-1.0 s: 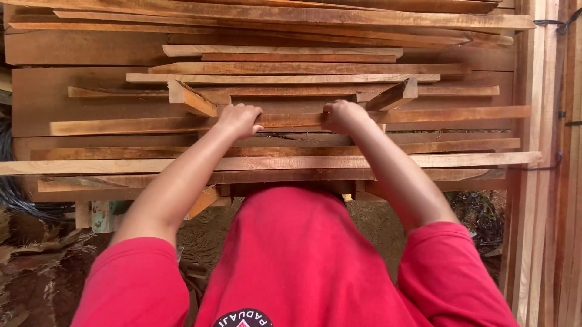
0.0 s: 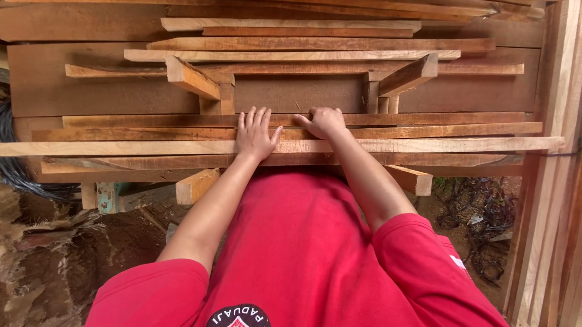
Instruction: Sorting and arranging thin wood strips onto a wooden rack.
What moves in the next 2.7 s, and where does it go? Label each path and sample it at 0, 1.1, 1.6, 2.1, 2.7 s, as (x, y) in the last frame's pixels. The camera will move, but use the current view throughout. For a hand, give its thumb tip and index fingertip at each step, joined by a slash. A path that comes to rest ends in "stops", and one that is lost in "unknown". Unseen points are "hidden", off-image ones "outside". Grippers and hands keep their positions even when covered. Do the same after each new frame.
left hand: (280, 128)/(268, 111) (284, 142)/(276, 129) (286, 143)/(276, 129) (287, 133)/(275, 134) (287, 138)/(280, 132)
right hand: (296, 116)/(311, 118) (298, 142)/(305, 129) (293, 141)/(302, 129) (298, 143)/(303, 130) (294, 139)/(298, 128)

